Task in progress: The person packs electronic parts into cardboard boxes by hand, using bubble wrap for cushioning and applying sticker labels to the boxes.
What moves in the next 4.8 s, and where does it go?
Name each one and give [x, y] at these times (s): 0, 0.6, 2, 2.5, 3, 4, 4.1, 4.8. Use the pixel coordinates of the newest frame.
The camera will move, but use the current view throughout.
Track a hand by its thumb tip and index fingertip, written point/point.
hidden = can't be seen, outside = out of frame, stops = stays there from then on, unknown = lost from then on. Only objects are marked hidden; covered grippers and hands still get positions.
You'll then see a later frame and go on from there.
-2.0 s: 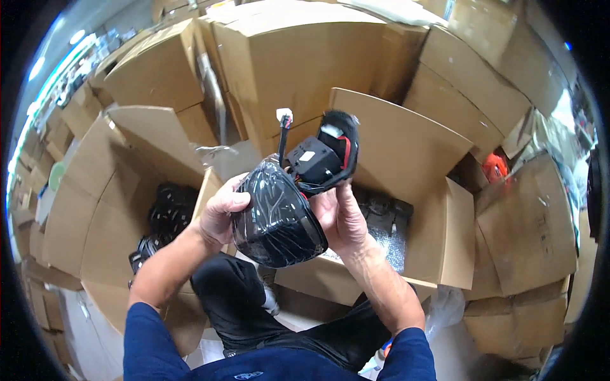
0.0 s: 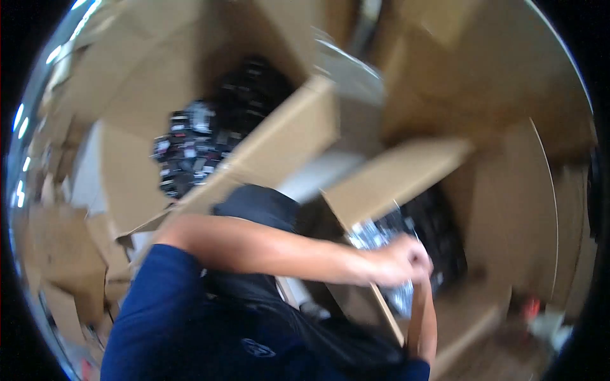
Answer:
black plastic-wrapped electronic part: hidden hidden [198, 53] [415, 251] [392, 253] stops
black plastic-wrapped electronic part: hidden hidden [143, 58] [418, 201] [408, 221] [378, 268] [377, 274] [392, 274]
left hand: [421, 272]/[423, 264] [198, 100]/[192, 102] [146, 60]/[151, 33] [426, 159]/[427, 143] [407, 192]/[409, 186] [405, 245]/[397, 235] [402, 250]/[395, 244] [176, 185]/[178, 165]
right hand: [407, 245]/[405, 243] [355, 251]/[356, 260] [175, 138]/[161, 60] [422, 255]/[423, 254] [418, 258]/[429, 253] [391, 272]/[399, 267] [386, 272]/[394, 267] [369, 262]/[365, 263]

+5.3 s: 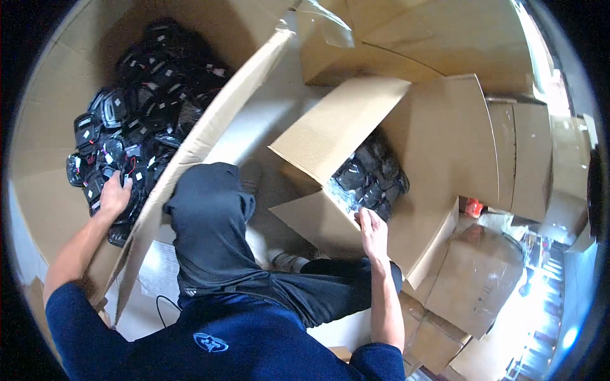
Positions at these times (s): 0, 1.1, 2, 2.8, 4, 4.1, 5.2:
black plastic-wrapped electronic part: hidden [397, 213] [324, 175] [334, 177] stops
black plastic-wrapped electronic part: [119, 190] [196, 108] [311, 115] [369, 120] hidden hidden hidden
left hand: [130, 182]/[119, 174] [375, 167]/[454, 137] [427, 78]/[406, 62] [439, 85]/[425, 96] [136, 97]/[133, 105] [138, 112]/[133, 121] [222, 13]/outside
right hand: [363, 212]/[358, 215] [487, 201]/[392, 113] [341, 172]/[338, 175] [383, 195]/[392, 165] [356, 213]/[359, 215] [354, 211]/[357, 214] [304, 102]/[340, 42]

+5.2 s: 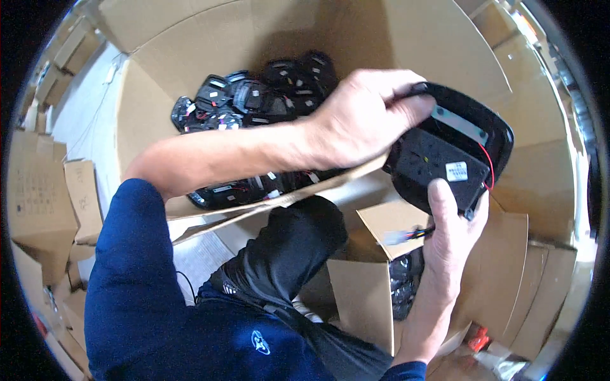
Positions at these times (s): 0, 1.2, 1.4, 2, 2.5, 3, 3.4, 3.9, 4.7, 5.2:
black plastic-wrapped electronic part: [407, 307] [407, 307] [407, 307] [407, 307] [407, 307] [407, 307] [407, 307] [407, 307] [411, 310] [427, 340]
black plastic-wrapped electronic part: [450, 152] [374, 298] [368, 289] [368, 292] [411, 314] [411, 314] [409, 307] [389, 308] stops
black plastic-wrapped electronic part: hidden [463, 173] [464, 264] [452, 272] [439, 293] [376, 321] [380, 319] [376, 317] [372, 309] [405, 343]
left hand: [418, 107]/[427, 96] [487, 193]/[457, 140] [472, 264]/[464, 257] [457, 273]/[452, 263] [442, 314]/[437, 296] [429, 308]/[435, 290] [389, 317]/[397, 310] [368, 301]/[388, 295] [397, 299]/[407, 309] [379, 336]/[392, 334]
right hand: [437, 185]/[460, 158] [379, 297]/[385, 300] [373, 291]/[381, 293] [370, 297]/[381, 297] [425, 301]/[444, 294] [383, 323]/[391, 327] [382, 324]/[388, 329] [384, 315]/[377, 330] [372, 311]/[378, 313] outside

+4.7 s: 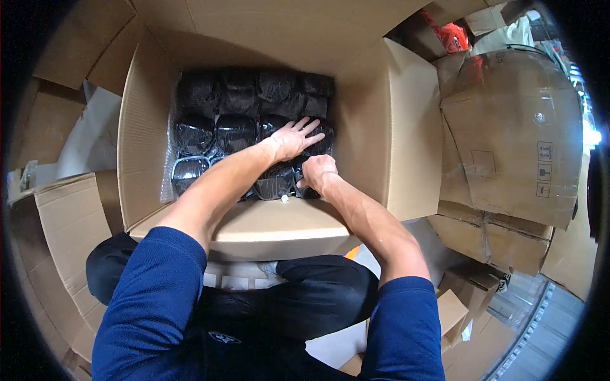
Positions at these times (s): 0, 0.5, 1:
black plastic-wrapped electronic part: [320, 135] [351, 156] [351, 156]
black plastic-wrapped electronic part: [307, 179] [339, 189] [339, 189]
clear bubble wrap sheet: hidden [411, 224] [375, 207]
left hand: [299, 147]/[323, 135] [281, 242]/[296, 216] [284, 230]/[297, 211]
right hand: [301, 188]/[312, 176] [462, 230]/[452, 226] [400, 193]/[400, 188]

